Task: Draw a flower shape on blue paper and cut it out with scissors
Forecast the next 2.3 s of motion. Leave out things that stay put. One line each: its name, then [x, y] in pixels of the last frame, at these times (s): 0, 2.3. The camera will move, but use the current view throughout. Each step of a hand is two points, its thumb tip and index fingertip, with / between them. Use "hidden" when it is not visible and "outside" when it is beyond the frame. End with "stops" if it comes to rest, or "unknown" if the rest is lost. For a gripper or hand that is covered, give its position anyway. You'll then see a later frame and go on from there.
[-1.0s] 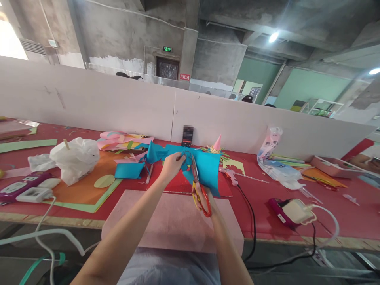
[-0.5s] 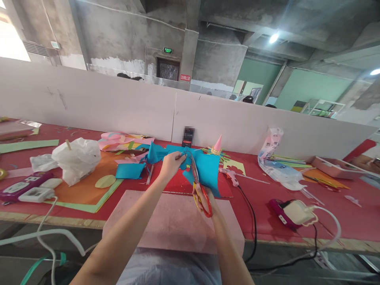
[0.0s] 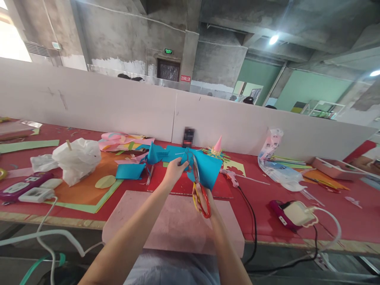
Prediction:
right hand: [194, 183]/[191, 196] [195, 187]/[192, 183]

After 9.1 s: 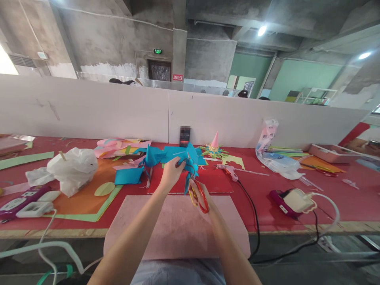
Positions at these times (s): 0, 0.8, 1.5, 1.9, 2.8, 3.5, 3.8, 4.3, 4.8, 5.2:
left hand: [185, 162]/[181, 168] [185, 161]/[179, 166] [184, 159]/[181, 163] [183, 159]/[180, 164] [183, 154]/[176, 161] [186, 156]/[178, 162] stops

